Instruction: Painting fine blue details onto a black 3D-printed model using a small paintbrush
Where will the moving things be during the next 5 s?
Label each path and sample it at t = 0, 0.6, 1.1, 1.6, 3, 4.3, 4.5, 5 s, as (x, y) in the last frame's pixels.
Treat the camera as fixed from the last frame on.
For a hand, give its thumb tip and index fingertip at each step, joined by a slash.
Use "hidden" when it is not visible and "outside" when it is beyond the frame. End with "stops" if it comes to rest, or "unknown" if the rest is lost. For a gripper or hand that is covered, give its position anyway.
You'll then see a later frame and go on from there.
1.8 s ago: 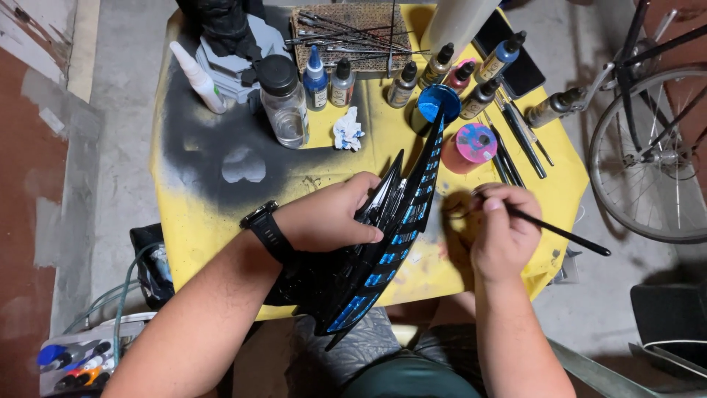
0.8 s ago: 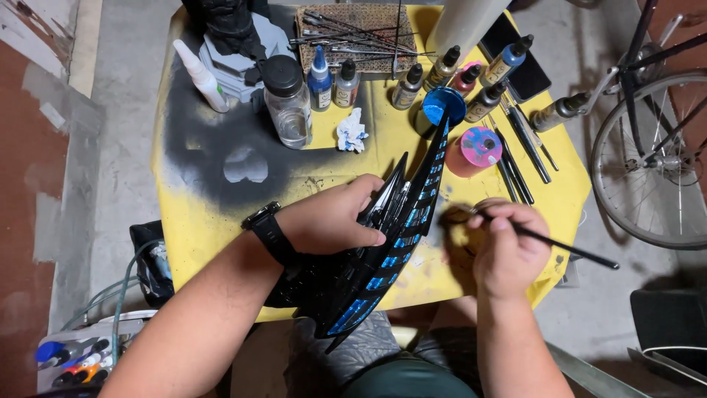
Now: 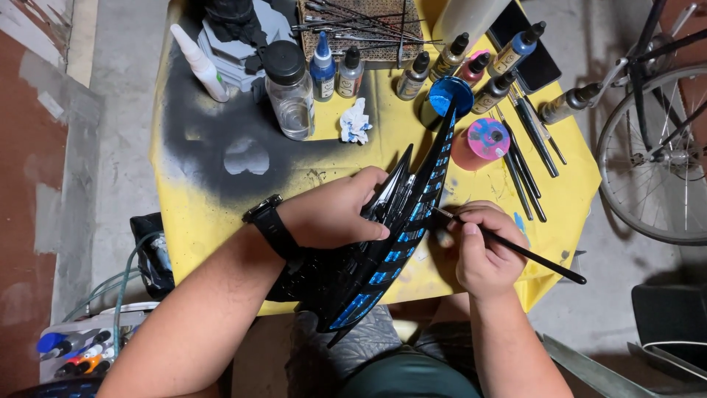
small black paintbrush: (508, 244) (508, 242) (509, 243) (507, 240) (509, 244) (572, 178) (568, 175) (574, 228)
right hand: (470, 220)/(465, 222) (467, 219)/(463, 220) (468, 220)/(463, 222) (468, 219)/(464, 220) (466, 221)/(462, 224) (541, 155)/(537, 153) (536, 153)/(532, 150) (524, 197)/(522, 197)

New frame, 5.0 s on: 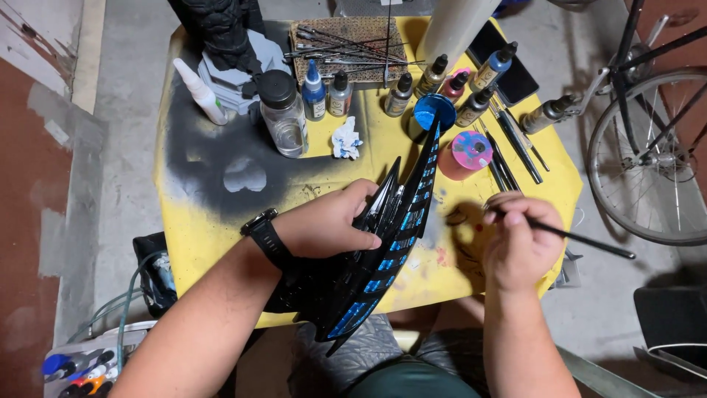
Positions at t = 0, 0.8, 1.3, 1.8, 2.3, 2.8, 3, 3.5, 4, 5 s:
small black paintbrush: (556, 231) (498, 241) (496, 241) (496, 240) (498, 240) (499, 239) (508, 242) (499, 242) (539, 236) (573, 194)
left hand: (375, 239)/(375, 198) (379, 240)/(376, 194) (373, 238)/(374, 198) (373, 238)/(374, 200) (376, 240)/(376, 198) (373, 238)/(375, 200) (371, 238)/(374, 200) (373, 239)/(375, 201) (377, 238)/(383, 197) (382, 234)/(400, 195)
right hand: (508, 203)/(506, 204) (458, 225)/(455, 226) (457, 226)/(456, 227) (456, 226)/(454, 227) (458, 223)/(456, 224) (462, 222)/(459, 224) (468, 226)/(465, 227) (455, 231)/(453, 233) (512, 224)/(509, 219) (534, 176)/(531, 173)

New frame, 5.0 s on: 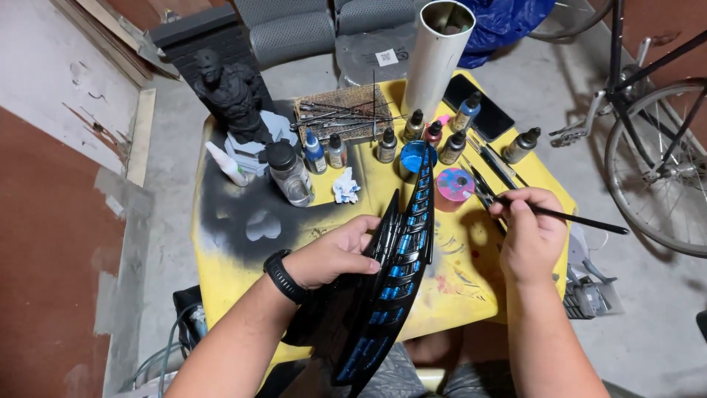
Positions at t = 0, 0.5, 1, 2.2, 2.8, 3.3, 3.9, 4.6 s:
black wing model with blue details: (377, 289) (390, 290) (386, 280) (427, 293) (431, 300) (431, 304) (434, 311) (432, 312)
small black paintbrush: (552, 213) (572, 277) (637, 283) outside outside outside outside outside
left hand: (380, 265)/(395, 230) (385, 268)/(396, 234) (379, 294)/(366, 253) (451, 326)/(434, 334) (444, 325)/(456, 328) (445, 329)/(447, 345) (453, 330)/(458, 319) (448, 329)/(458, 322)
right hand: (514, 201)/(511, 199) (537, 271)/(532, 262) (672, 312)/(651, 298) (468, 378)/(470, 371) (461, 375)/(461, 368) (474, 384)/(474, 378) (475, 383)/(476, 376) (466, 375)/(468, 370)

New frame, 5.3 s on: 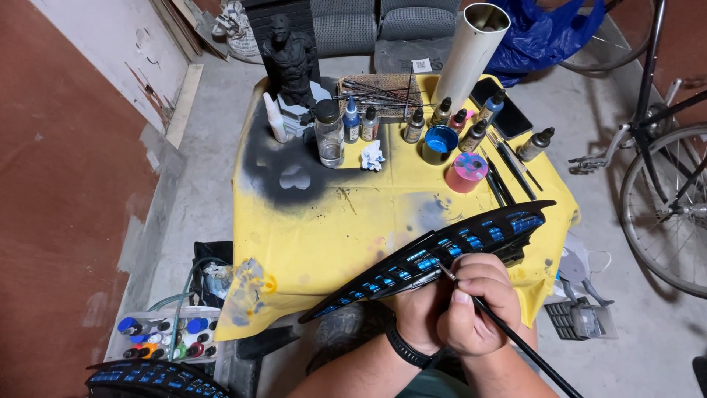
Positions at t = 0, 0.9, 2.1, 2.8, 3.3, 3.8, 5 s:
small black paintbrush: (508, 329) (510, 330) (512, 329) (538, 330) stops
left hand: (447, 269)/(457, 267) (450, 273)/(458, 273) (459, 279)/(456, 278) stops
right hand: (461, 290)/(462, 286) (462, 288)/(463, 285) (465, 286)/(467, 284) (489, 292)/(491, 290) (488, 291)/(488, 290) (487, 291)/(488, 290) (491, 287)/(495, 290)

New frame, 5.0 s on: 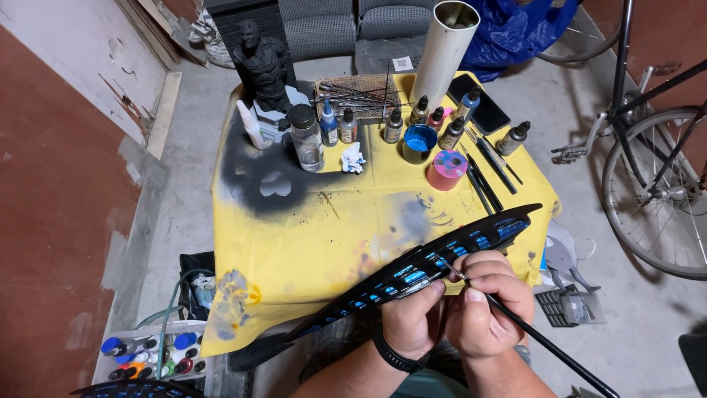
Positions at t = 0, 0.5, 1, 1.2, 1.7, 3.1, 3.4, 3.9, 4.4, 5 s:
black wing model with blue details: (421, 266) (421, 267) (422, 265) (422, 265) (423, 264) (429, 271) (429, 271) (429, 270) (429, 268) (389, 228)
small black paintbrush: (525, 326) (525, 326) (526, 329) (527, 327) (526, 328) (554, 334) (554, 337) (553, 336) (558, 331) (627, 272)
left hand: (442, 283)/(445, 270) (444, 283)/(447, 270) (444, 281)/(446, 267) (445, 281)/(449, 270) (445, 282)/(445, 267) (444, 292)/(455, 269) (444, 294)/(450, 265) (443, 292)/(448, 261) (442, 287)/(441, 253) (365, 243)/(370, 234)
right hand: (473, 287)/(477, 289) (475, 287)/(479, 288) (473, 287)/(475, 288) (474, 285)/(478, 287) (474, 285)/(477, 286) (500, 301)/(503, 295) (497, 300)/(500, 297) (496, 296)/(500, 295) (504, 293)/(506, 291) (590, 247)/(595, 236)

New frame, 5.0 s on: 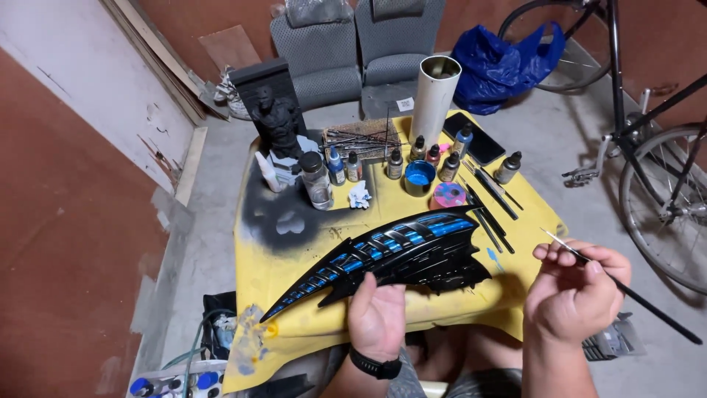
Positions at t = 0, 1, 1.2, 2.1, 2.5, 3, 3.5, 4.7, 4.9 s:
black wing model with blue details: (392, 256) (367, 281) (364, 281) (404, 269) (423, 271) (434, 275) (430, 270) (454, 285) (454, 286)
small black paintbrush: (622, 287) (503, 189) (507, 194) (519, 266) (542, 264) (559, 257) (631, 319) (521, 349) (521, 350)
left hand: (371, 272)/(375, 264) (332, 293)/(336, 307) (337, 293)/(334, 290) (356, 297)/(393, 312) (379, 301)/(365, 330) (396, 319)/(425, 327) (400, 314)/(421, 313) (431, 325)/(458, 319) (433, 327)/(455, 317)
right hand: (585, 266)/(587, 255) (480, 190)/(478, 190) (486, 194)/(483, 190) (484, 264)/(506, 244) (502, 268)/(528, 242) (517, 262)/(547, 234) (608, 264)/(618, 259) (476, 326)/(478, 324) (474, 326)/(475, 324)

